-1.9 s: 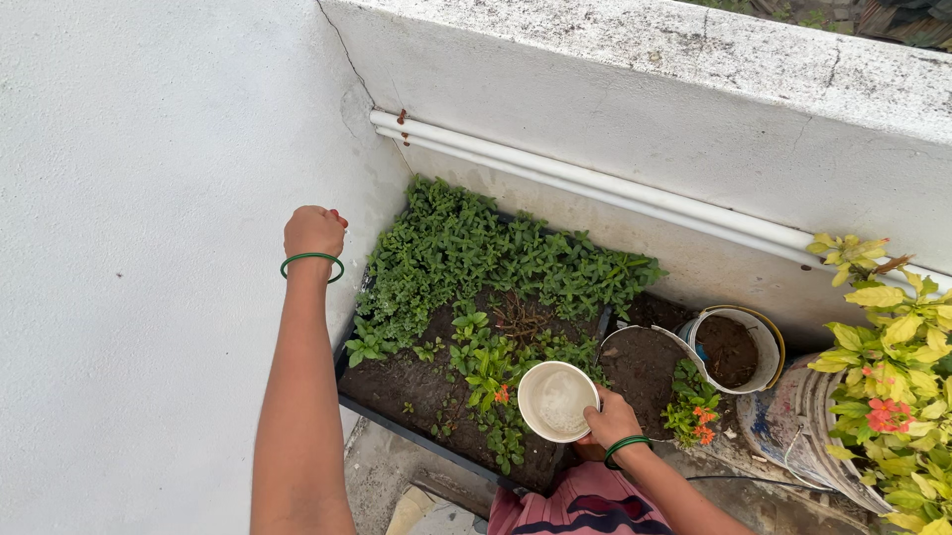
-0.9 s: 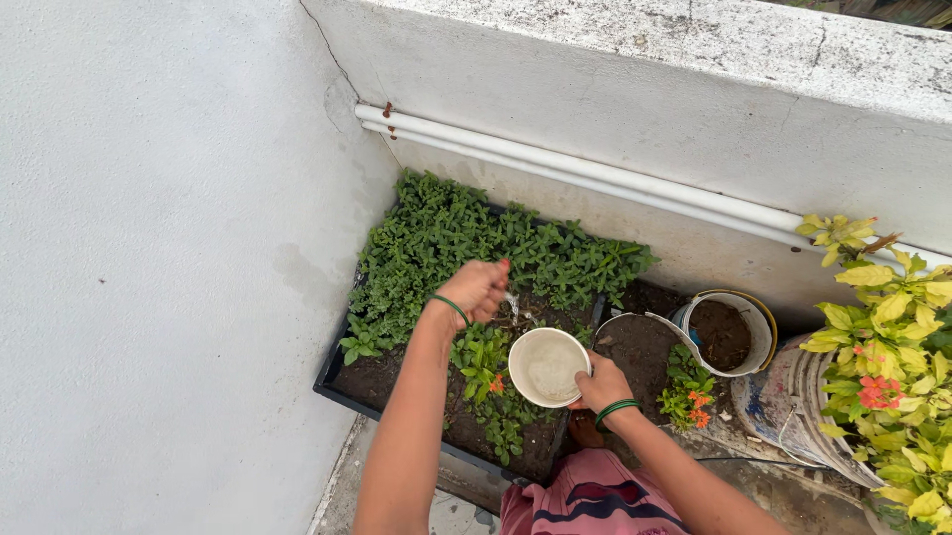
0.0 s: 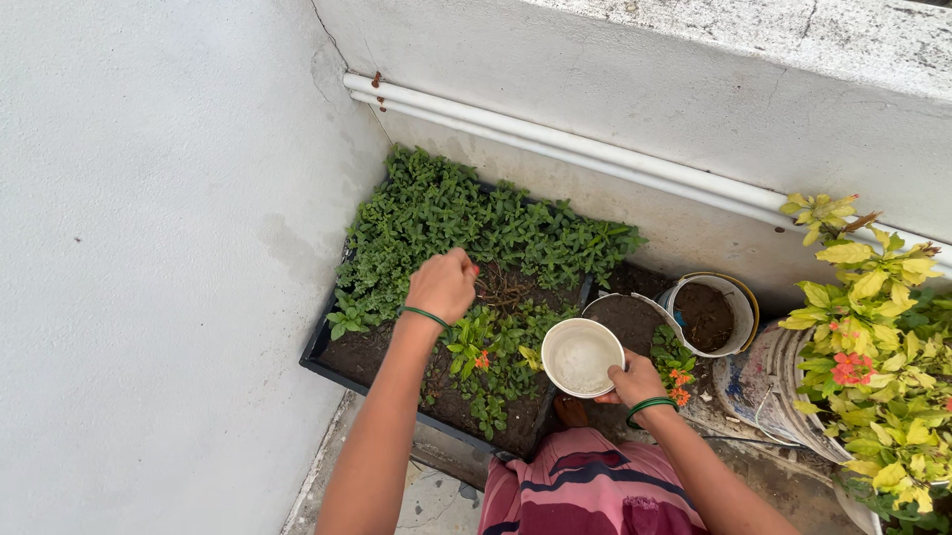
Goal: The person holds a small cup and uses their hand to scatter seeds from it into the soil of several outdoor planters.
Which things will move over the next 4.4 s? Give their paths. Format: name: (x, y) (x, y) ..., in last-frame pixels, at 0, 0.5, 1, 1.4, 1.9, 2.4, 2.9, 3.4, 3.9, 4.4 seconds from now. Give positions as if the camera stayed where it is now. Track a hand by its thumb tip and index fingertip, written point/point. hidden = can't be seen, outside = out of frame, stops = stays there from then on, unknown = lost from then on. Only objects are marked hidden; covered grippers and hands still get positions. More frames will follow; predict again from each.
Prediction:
white plastic cup: (582, 357) (514, 393) (603, 329) (642, 343) (527, 412) (557, 375) (577, 375) (564, 375) (550, 383) (509, 402)
left hand: (470, 266)/(466, 274) (538, 403)/(535, 388) (489, 391)/(492, 383) (410, 406)/(417, 399) (536, 414)/(541, 399) (565, 362)/(559, 368) (433, 154)/(441, 176) (435, 226)/(431, 245) (470, 290)/(477, 293) (519, 407)/(520, 392)
right hand: (610, 367)/(607, 352) (554, 397)/(546, 362) (632, 346)/(624, 329) (670, 363)/(664, 347) (563, 407)/(552, 371) (588, 381)/(580, 355) (609, 387)/(605, 357) (596, 384)/(590, 357) (583, 389)/(575, 360) (549, 405)/(539, 366)

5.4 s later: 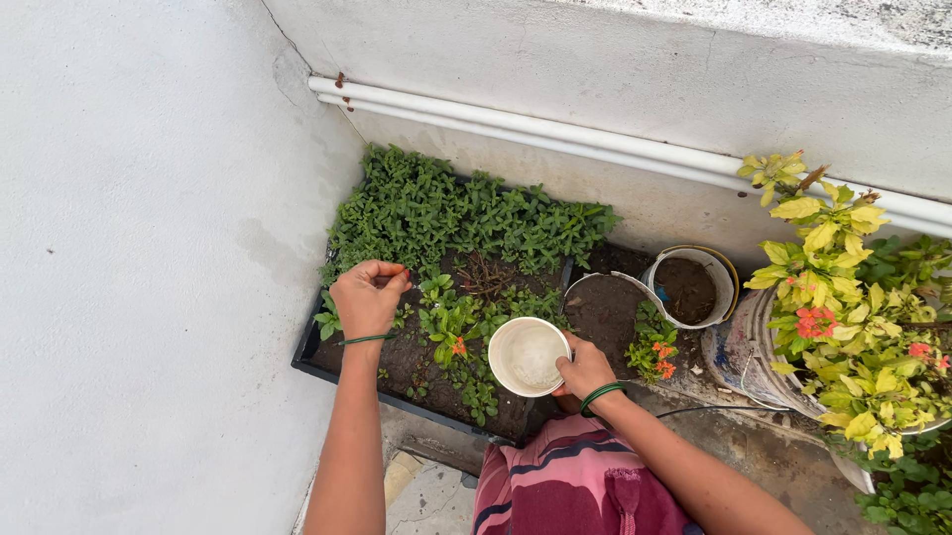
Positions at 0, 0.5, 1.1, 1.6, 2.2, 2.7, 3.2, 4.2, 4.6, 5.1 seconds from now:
white plastic cup: (530, 357) (495, 391) (533, 334) (537, 346) (492, 387) (537, 345) (550, 341) (506, 366) (530, 349) (562, 333)
left hand: (402, 272)/(401, 268) (514, 393)/(512, 375) (405, 383)/(403, 377) (262, 338)/(267, 335) (529, 372)/(518, 361) (513, 238)/(516, 249) (318, 204)/(326, 213) (532, 379)/(526, 374) (483, 306)/(479, 307) (420, 257)/(422, 274)
right hand: (561, 361)/(556, 332) (532, 388)/(518, 350) (564, 341)/(555, 312) (566, 350)/(559, 323) (529, 383)/(514, 350) (571, 354)/(565, 323) (582, 350)/(578, 323) (545, 367)/(532, 339) (564, 356)/(555, 325) (591, 344)/(586, 314)

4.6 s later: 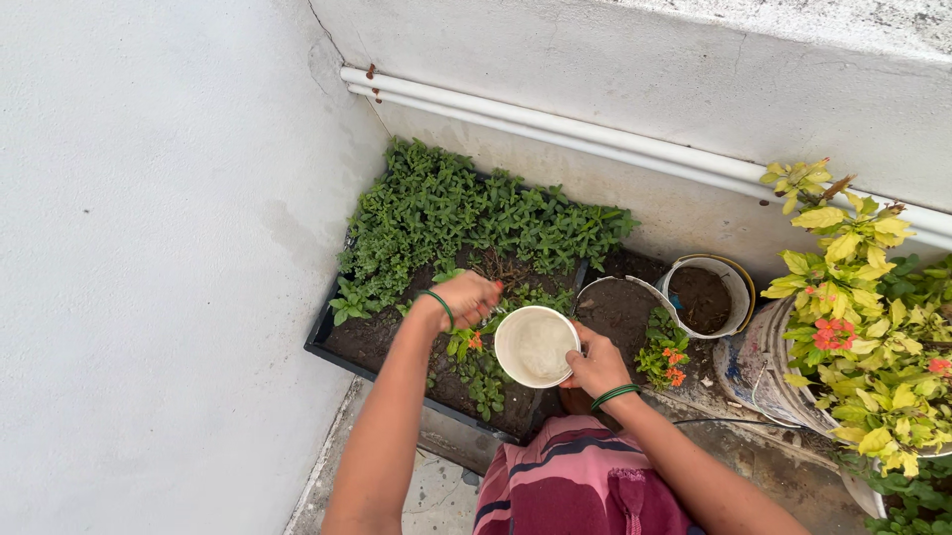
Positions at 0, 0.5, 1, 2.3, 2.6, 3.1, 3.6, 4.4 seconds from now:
white plastic cup: (537, 346) (570, 332) (576, 326) (498, 379) (535, 350) (552, 348) (509, 368) (512, 343)
left hand: (493, 300)/(489, 301) (433, 248)/(434, 265) (500, 331)/(493, 349) (517, 378)/(514, 361) (544, 292)/(552, 288) (519, 268)/(516, 240) (529, 376)/(525, 361) (270, 316)/(283, 313)
right hand: (571, 355)/(564, 324) (599, 345)/(595, 315) (607, 341)/(605, 308) (534, 378)/(515, 344) (565, 356)/(559, 325) (582, 357)/(583, 328) (549, 369)/(529, 334) (543, 342)/(536, 311)

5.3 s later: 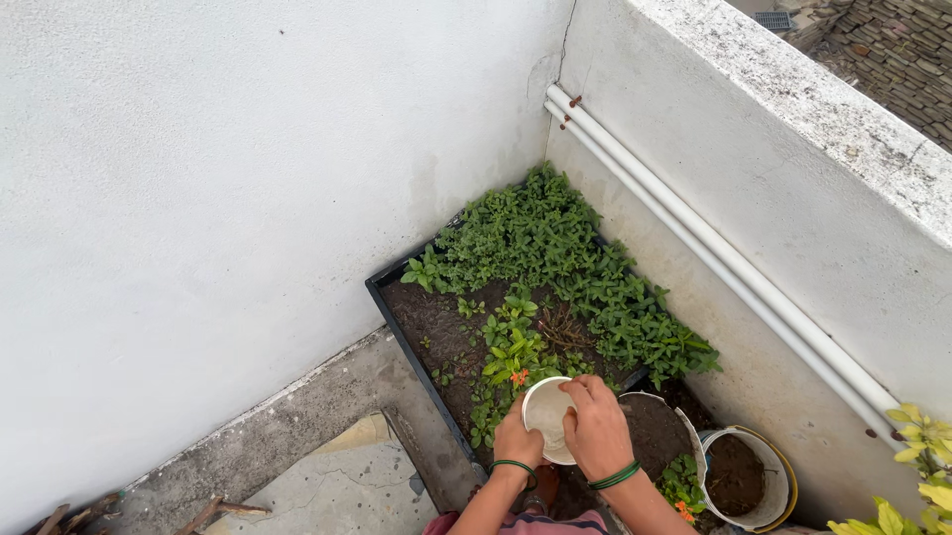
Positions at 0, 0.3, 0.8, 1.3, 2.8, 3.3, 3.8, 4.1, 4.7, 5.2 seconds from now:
white plastic cup: (556, 419) (574, 410) (520, 407) (528, 408) (508, 403) (518, 397) (532, 382) (509, 393) (414, 428) (432, 426)
left hand: (528, 431)/(521, 389) (538, 425)/(532, 379) (490, 432)/(474, 392) (499, 429)/(480, 389) (482, 429)/(466, 387) (493, 422)/(478, 380) (499, 411)/(483, 366) (484, 416)/(468, 373) (404, 462)/(380, 431) (418, 460)/(395, 426)
right hand: (573, 414)/(567, 387) (554, 419)/(561, 407) (530, 244)/(523, 239) (533, 295)/(527, 289) (632, 178)/(638, 200) (580, 249)/(564, 217) (510, 390)/(516, 383) (477, 385)/(491, 396) (556, 370)/(571, 378) (722, 235)/(725, 261)

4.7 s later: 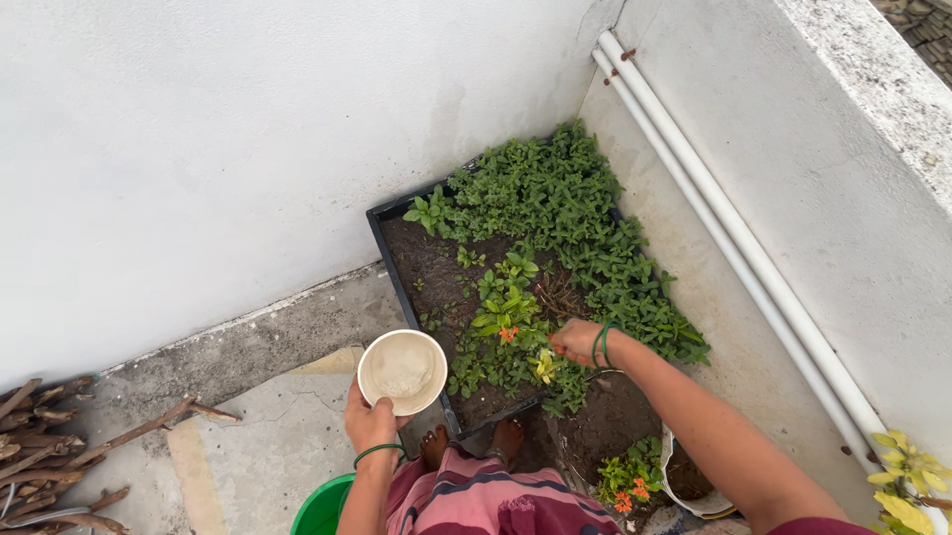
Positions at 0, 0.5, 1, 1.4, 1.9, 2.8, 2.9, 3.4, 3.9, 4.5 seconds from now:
white plastic cup: (402, 372) (420, 374) (488, 379) (506, 385) (487, 371) (473, 372) (490, 371) (501, 365) (391, 361) (430, 366)
left hand: (386, 403)/(367, 368) (401, 404)/(383, 367) (453, 399)/(442, 357) (475, 401)/(468, 355) (456, 388)/(453, 346) (444, 393)/(434, 351) (457, 388)/(448, 345) (470, 375)/(467, 334) (372, 391)/(353, 352) (405, 393)/(390, 353)
right hand: (553, 341)/(567, 352) (760, 236)/(756, 265) (559, 334)/(542, 327) (495, 378)/(489, 378) (461, 358)/(473, 368) (577, 249)/(560, 241) (526, 334)/(508, 331) (472, 355)/(474, 368) (522, 362)/(538, 381) (622, 237)/(618, 226)

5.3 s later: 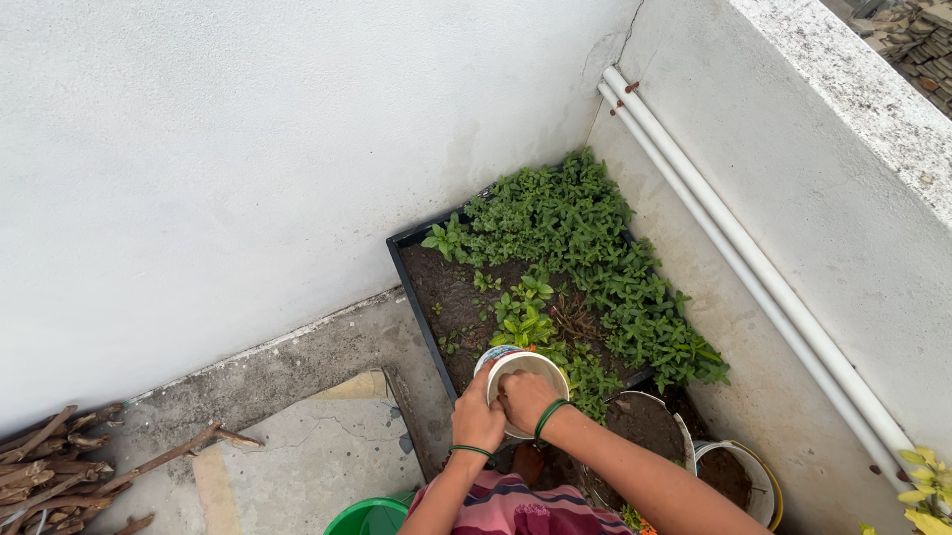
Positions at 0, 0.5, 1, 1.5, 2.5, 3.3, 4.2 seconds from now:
white plastic cup: (524, 391) (516, 398) (459, 399) (496, 393) (537, 399) (467, 383) (467, 393)
left hand: (489, 403)/(485, 358) (485, 405)/(487, 366) (432, 420)/(417, 380) (464, 411)/(456, 370) (507, 407)/(515, 362) (443, 401)/(430, 363) (442, 414)/(429, 374)
right hand: (501, 393)/(500, 388) (491, 391)/(499, 408) (604, 135)/(596, 157) (520, 343)/(515, 339) (519, 371)/(510, 377) (540, 349)/(546, 359) (743, 291)/(742, 291)

